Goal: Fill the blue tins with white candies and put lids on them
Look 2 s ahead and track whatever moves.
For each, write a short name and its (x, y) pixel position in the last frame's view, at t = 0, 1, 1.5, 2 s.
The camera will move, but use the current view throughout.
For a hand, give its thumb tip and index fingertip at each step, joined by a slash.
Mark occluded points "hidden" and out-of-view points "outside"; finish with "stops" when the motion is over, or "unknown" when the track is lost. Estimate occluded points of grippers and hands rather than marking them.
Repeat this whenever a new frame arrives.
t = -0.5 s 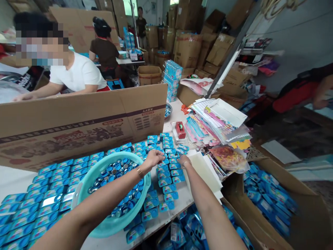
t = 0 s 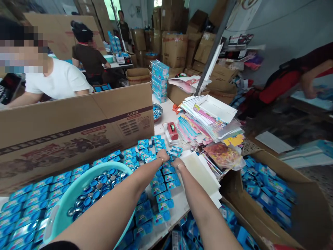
left hand: (168, 159)/(166, 158) (138, 169)/(138, 171) outside outside
right hand: (170, 164)/(170, 163) (173, 168)/(173, 170) (172, 171)/(170, 165) (173, 170)/(171, 165)

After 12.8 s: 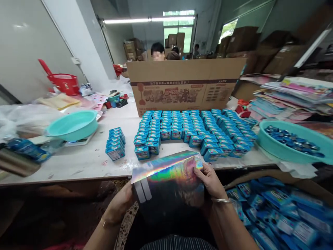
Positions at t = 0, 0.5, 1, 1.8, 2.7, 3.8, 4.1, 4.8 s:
holographic sticker sheet: (169, 186) (177, 169) (148, 159) (157, 155) (154, 154) (153, 156) (155, 166) (162, 192)
holographic seal sticker: hidden hidden hidden hidden hidden hidden (166, 164) (161, 171)
left hand: (135, 190)/(149, 180) (168, 157)/(174, 166) (145, 154)/(151, 161) (152, 152)/(158, 158) (149, 155)/(154, 162) (147, 152)/(152, 162) unknown
right hand: (194, 168)/(192, 172) (180, 165)/(175, 157) (151, 161)/(146, 157) (162, 160)/(156, 155) (162, 160)/(156, 154) (161, 164)/(154, 166) (174, 163)/(170, 164) (166, 165)/(170, 167)

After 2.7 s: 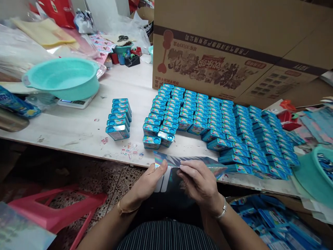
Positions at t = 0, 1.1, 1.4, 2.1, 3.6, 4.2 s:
holographic sticker sheet: (182, 179) (181, 186) (182, 202) (182, 238) (172, 196) (174, 200)
holographic seal sticker: hidden hidden (200, 205) (174, 181) (174, 175) (181, 177)
right hand: (184, 175)/(179, 168) (183, 186)/(173, 185) (217, 211)/(211, 214) (185, 180)/(186, 178) (185, 173)/(185, 173) (185, 177)/(186, 178)

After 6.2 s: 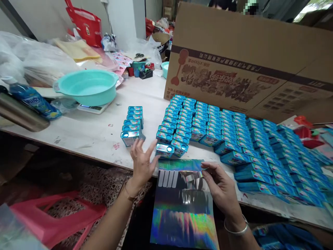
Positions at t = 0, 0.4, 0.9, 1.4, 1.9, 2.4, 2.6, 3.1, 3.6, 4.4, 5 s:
holographic sticker sheet: (183, 205) (183, 201) (184, 202) (178, 196) stops
blue candy tin: (164, 151) (156, 148) (152, 151) (159, 151) (157, 155) (157, 155) (158, 154) (158, 155) (158, 156) (125, 158) (104, 143)
holographic seal sticker: (195, 176) (194, 171) (194, 169) (192, 168) (159, 176) (145, 166) (149, 157) (151, 155) (153, 156) (123, 146) (102, 139)
holographic seal sticker: (154, 147) (144, 140) (148, 139) (152, 139) (144, 187) (135, 163) (138, 153) (140, 153) (141, 153) (90, 171) (98, 160)
left hand: (157, 153)/(154, 141) (157, 152)/(150, 149) (150, 162)/(152, 156) (163, 154)/(156, 149) (138, 191)/(148, 184) (142, 171)/(145, 175) (144, 160)/(146, 163) (145, 159)/(148, 162) (146, 158)/(149, 163) (100, 169)/(93, 166) (97, 163)/(89, 157)
right hand: (204, 172)/(202, 166) (203, 165)/(200, 161) (203, 163)/(199, 159) (200, 161)/(198, 155) (169, 167)/(168, 158) (156, 165)/(148, 156) (158, 154)/(150, 143) (158, 150)/(150, 139) (158, 149)/(152, 138) (123, 161)/(125, 155) (133, 138)/(128, 131)

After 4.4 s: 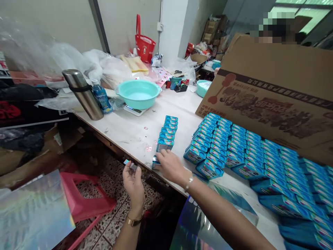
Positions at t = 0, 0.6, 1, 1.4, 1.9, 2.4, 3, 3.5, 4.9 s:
blue candy tin: (158, 163) (144, 144) stops
blue candy tin: (165, 145) (163, 146) (171, 160) (174, 158) (174, 158) (171, 159) (170, 159) (168, 162) (140, 143)
blue candy tin: (166, 138) (165, 138) (168, 149) (168, 149) (168, 149) (168, 149) (168, 149) (168, 149) (166, 153)
holographic seal sticker: (162, 148) (145, 137) stops
holographic seal sticker: (130, 165) (138, 158) (163, 161) (172, 164) (172, 163) (170, 158) (170, 158) (168, 161) (139, 139)
left hand: (139, 167)/(132, 162) (138, 160)/(131, 153) (161, 162)/(154, 150) (171, 163)/(161, 147) (166, 163)/(160, 147) (164, 158)/(159, 145) (162, 161)/(157, 153) (162, 168)/(158, 157) (145, 148)/(129, 134)
right hand: (157, 165)/(158, 160) (167, 146)/(164, 137) (175, 160)/(170, 155) (181, 163)/(176, 152) (177, 158)/(178, 164) (174, 154)/(175, 159) (179, 153)/(173, 149) (180, 149)/(170, 145) (166, 146)/(164, 151)

